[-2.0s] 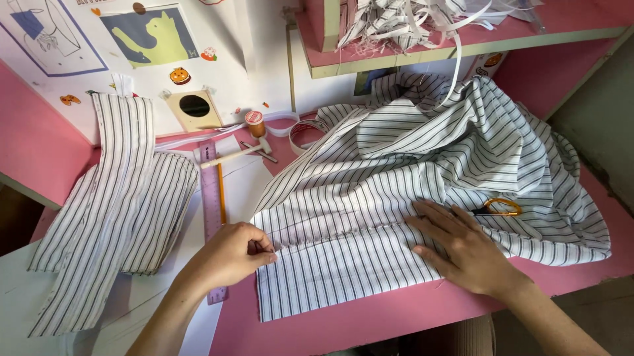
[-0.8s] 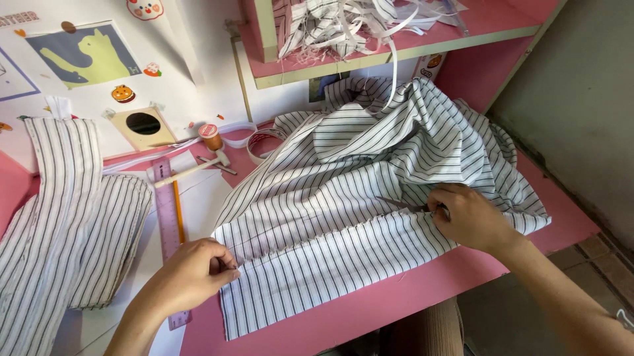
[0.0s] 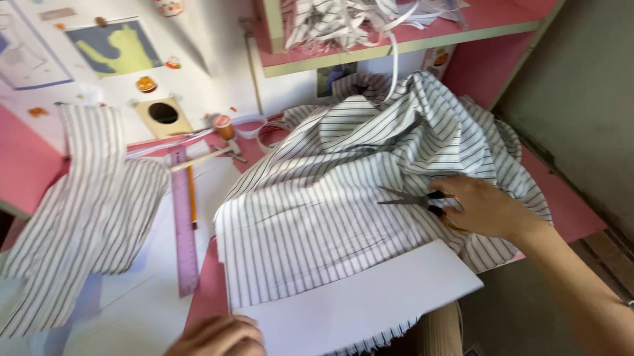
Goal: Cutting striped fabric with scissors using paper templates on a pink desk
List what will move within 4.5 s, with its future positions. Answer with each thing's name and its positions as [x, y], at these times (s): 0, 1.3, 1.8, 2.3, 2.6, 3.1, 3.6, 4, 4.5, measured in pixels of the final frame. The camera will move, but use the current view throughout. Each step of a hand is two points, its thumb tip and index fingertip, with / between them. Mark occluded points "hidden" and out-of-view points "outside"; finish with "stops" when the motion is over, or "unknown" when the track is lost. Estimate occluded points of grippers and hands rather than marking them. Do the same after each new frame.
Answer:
orange-handled scissors: [424, 201] [437, 202] [476, 199] outside [227, 350] [230, 343] stops
large striped fabric: [371, 193] [361, 212] [375, 209] [381, 205] [376, 207] stops
white paper template strip: [357, 302] [150, 212] stops
left hand: [263, 347]/[255, 355] [168, 271]/[159, 248] [224, 254]/[222, 268] [235, 265]/[236, 266] [228, 267]/[232, 270] [226, 271]/[231, 273] stops
right hand: [448, 206]/[431, 185] [445, 218]/[434, 181] [468, 211]/[477, 189] [270, 335]/outside [240, 334]/[244, 355] [237, 344]/[226, 333] [240, 345]/[225, 334] [245, 340]/[239, 353] [243, 348]/outside

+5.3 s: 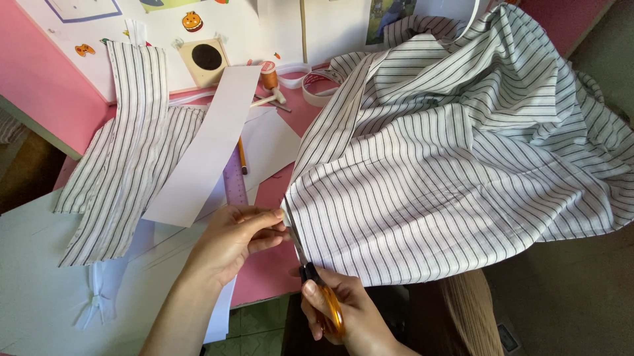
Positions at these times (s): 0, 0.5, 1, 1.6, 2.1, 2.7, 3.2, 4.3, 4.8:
orange-handled scissors: [308, 272] [306, 274] [304, 274] [301, 267] [299, 264] [298, 263] [305, 245] [289, 242] [288, 243]
left hand: [282, 214]/[285, 217] [283, 216]/[287, 219] [282, 216]/[286, 220] [283, 219]/[286, 220] [288, 220]/[289, 221] [283, 218]/[284, 219] [271, 212]/[267, 220] stops
right hand: [302, 284]/[299, 302] [298, 287]/[293, 300] [296, 291]/[283, 285] [293, 277]/[279, 282] [293, 273]/[293, 294] [292, 274]/[286, 281] [303, 244]/[309, 287] [283, 243]/[279, 281] [279, 247]/[281, 277]

